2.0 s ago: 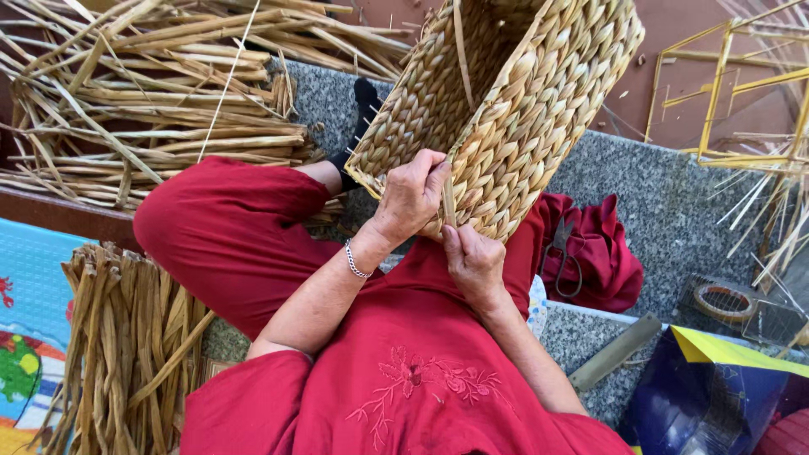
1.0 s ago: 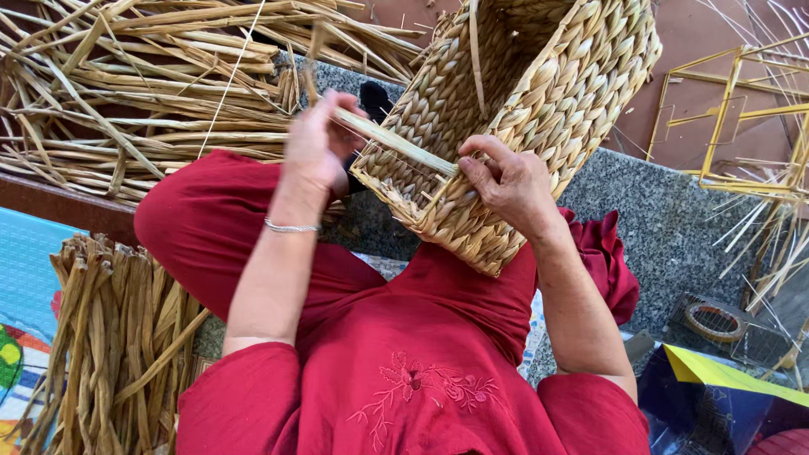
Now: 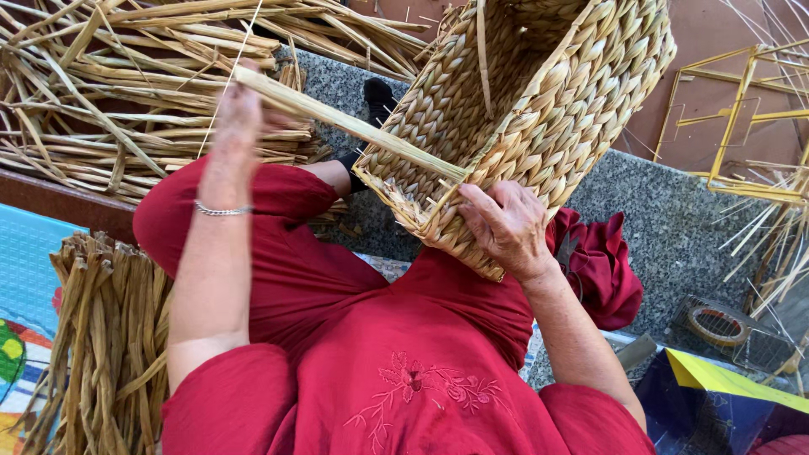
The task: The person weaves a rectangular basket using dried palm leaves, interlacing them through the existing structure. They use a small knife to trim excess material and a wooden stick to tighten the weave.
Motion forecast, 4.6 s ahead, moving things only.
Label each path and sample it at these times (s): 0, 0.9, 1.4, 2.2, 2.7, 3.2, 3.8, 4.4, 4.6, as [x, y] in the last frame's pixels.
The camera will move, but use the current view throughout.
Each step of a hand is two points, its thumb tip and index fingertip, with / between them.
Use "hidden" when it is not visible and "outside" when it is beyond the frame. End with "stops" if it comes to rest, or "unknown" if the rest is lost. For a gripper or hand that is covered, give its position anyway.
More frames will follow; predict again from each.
rectangular woven basket: [512, 124] [511, 122] [506, 119] [505, 115] [505, 104] [498, 110] [502, 119] stops
flat dried weaving strip: [310, 105] [395, 108] [398, 137] [499, 273] [469, 258] [476, 263] [358, 140] [317, 122] [318, 130]
left hand: [245, 66]/[274, 83] [453, 173]/[450, 167] [447, 181]/[450, 171] [446, 184]/[448, 173] [445, 186]/[441, 176] [450, 207]/[450, 172] [335, 124]/[354, 124] [267, 89]/[262, 67] [229, 94]/[217, 73]
right hand: [461, 210]/[463, 188] [458, 193]/[468, 179] [467, 194]/[472, 190] [543, 334]/[546, 312] [460, 245]/[470, 257] [478, 268]/[480, 285] [459, 184]/[460, 152] [449, 220]/[445, 195] [448, 221]/[449, 196]

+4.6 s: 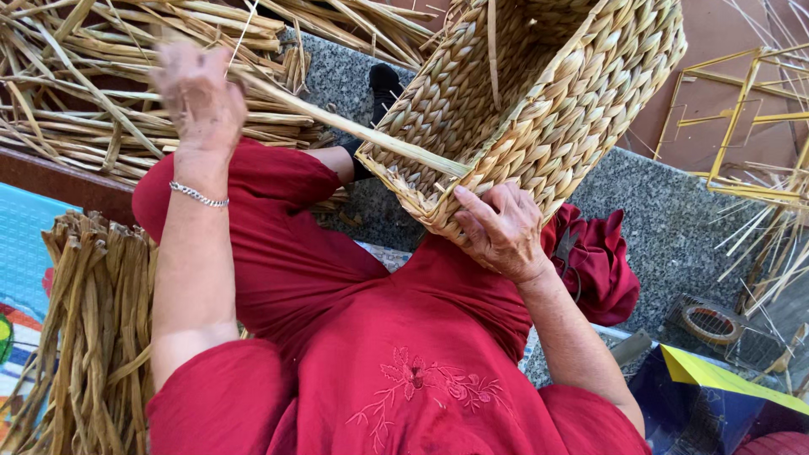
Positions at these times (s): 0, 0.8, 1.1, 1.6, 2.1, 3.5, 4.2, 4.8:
flat dried weaving strip: [322, 116] [405, 106] [409, 112] [441, 144] [490, 272] [473, 249] [320, 113] [318, 116]
left hand: [231, 73]/[220, 50] [446, 180]/[449, 167] [446, 183]/[458, 161] [455, 170]/[459, 169] [455, 194]/[460, 169] [453, 207]/[451, 181] [328, 109]/[339, 109] [278, 100]/[249, 60]
right hand: [454, 217]/[457, 191] [460, 208]/[468, 189] [460, 199]/[477, 180] [474, 215]/[481, 208] [531, 371]/[535, 370] [469, 276]/[470, 290] [474, 188]/[479, 159] [445, 234]/[451, 196]

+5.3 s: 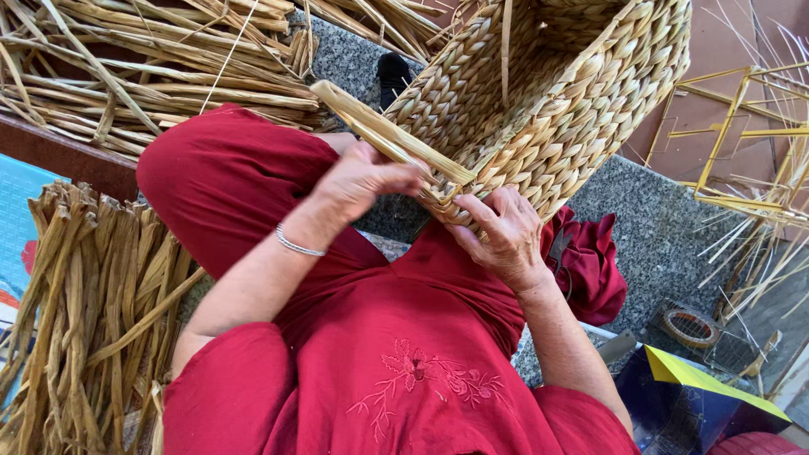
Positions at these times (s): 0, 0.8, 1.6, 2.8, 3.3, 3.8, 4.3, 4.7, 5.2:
flat dried weaving strip: [367, 120] [415, 122] [410, 126] [497, 281] [489, 265] [473, 244] [449, 251] [388, 163] [334, 96]
left hand: [416, 163]/[418, 157] [446, 190]/[453, 176] [446, 190]/[453, 180] [455, 201]/[462, 182] [469, 195]/[460, 189] [468, 196]/[455, 198] [467, 193]/[462, 183] [396, 128]/[407, 135] [301, 67]/[240, 22]
right hand: [454, 226]/[459, 197] [454, 225]/[464, 202] [455, 213]/[475, 195] [534, 366]/[538, 365] [472, 244]/[473, 268] [468, 262]/[473, 275] [466, 292]/[472, 291] [469, 199]/[479, 164] [460, 223]/[466, 199]

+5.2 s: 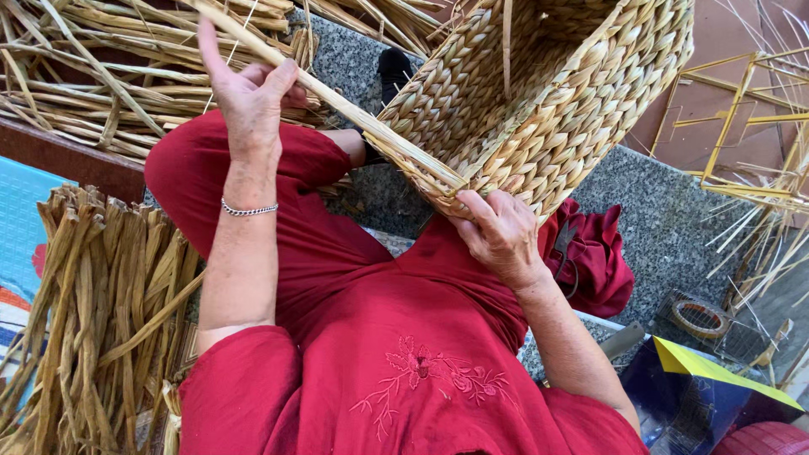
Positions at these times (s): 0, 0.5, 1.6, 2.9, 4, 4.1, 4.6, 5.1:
rectangular woven basket: [533, 101] [532, 102] [535, 101] [518, 110] [525, 113] [526, 113] [524, 101] [491, 90]
flat dried weaving strip: [326, 94] [334, 96] [411, 123] [499, 276] [472, 235] [472, 236] [401, 218] [460, 215]
left hand: [291, 66]/[228, 22] [289, 61]/[299, 62] [449, 185]/[451, 171] [452, 185]/[459, 183] [460, 211]/[460, 176] [455, 238]/[459, 179] [421, 158]/[419, 162] [494, 164]/[484, 187]
right hand: [456, 218]/[461, 195] [458, 218]/[460, 198] [459, 218]/[476, 195] [531, 364]/[535, 359] [467, 252]/[480, 270] [465, 260]/[474, 270] [475, 234]/[530, 190] [571, 202]/[612, 166]

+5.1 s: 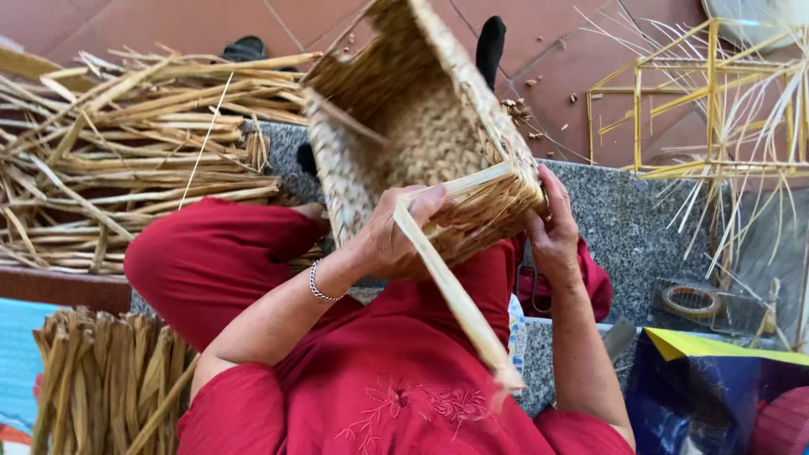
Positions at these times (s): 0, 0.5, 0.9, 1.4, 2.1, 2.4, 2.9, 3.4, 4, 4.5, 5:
rectangular woven basket: [417, 139] [422, 160] [443, 173] [444, 168] [455, 164] [452, 168] [444, 171] [450, 164] [445, 163] [452, 162] [445, 163]
flat dried weaving strip: [423, 246] [413, 159] [435, 155] [427, 144] [468, 184] [452, 156] [517, 132] [513, 106] [520, 103] [546, 107] [534, 238]
left hand: [434, 196]/[439, 217] [441, 162]/[451, 168] [424, 134]/[443, 150] [518, 209]/[521, 198] [462, 207]/[461, 172] [406, 135]/[394, 129] [521, 170]/[524, 160] [531, 187]/[527, 173] [533, 192]/[530, 177] [539, 206]/[546, 177] [535, 206]/[550, 154]
right hand: [523, 207]/[542, 167] [540, 228]/[552, 191] [544, 204]/[554, 179] [534, 205]/[551, 177] [543, 207]/[554, 182] [543, 206]/[552, 191] [538, 202]/[555, 191] [539, 206]/[560, 201] [533, 210]/[553, 198] [543, 205]/[558, 203] [528, 328]/[537, 329]

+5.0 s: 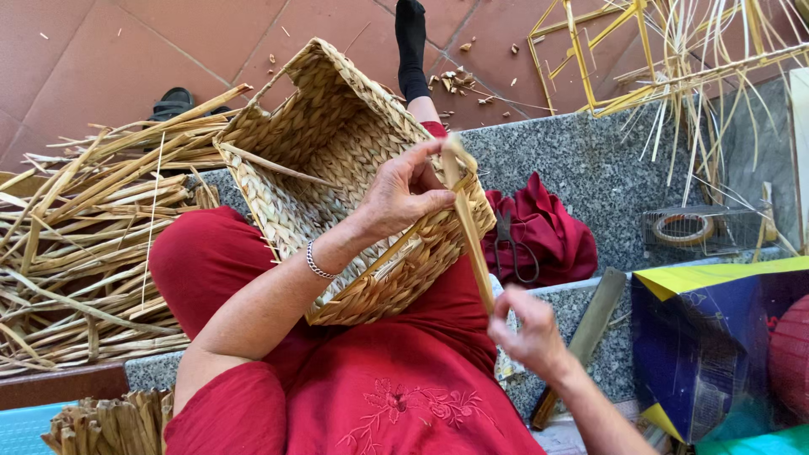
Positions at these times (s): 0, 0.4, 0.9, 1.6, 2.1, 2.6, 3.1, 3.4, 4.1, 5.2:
flat dried weaving strip: [469, 227] [483, 260] [488, 263] [491, 215] [371, 99] [408, 122] [414, 122] [422, 129] [430, 143] [478, 276]
left hand: [453, 199]/[455, 142] [457, 197]/[454, 185] [459, 197]/[446, 195] [464, 157]/[458, 152] [350, 81]/[293, 29] [381, 105]/[402, 131] [431, 158]/[432, 151] [446, 186]/[446, 163] [453, 190]/[460, 183] [452, 208]/[441, 203]
right hand: [494, 316]/[501, 316] [502, 330]/[508, 326] [474, 242]/[489, 259] [515, 207]/[498, 203] [462, 214]/[463, 194] [467, 211]/[463, 194] [467, 210]/[463, 195] [466, 208]/[464, 197] [464, 203]/[479, 198] [467, 250]/[469, 261]

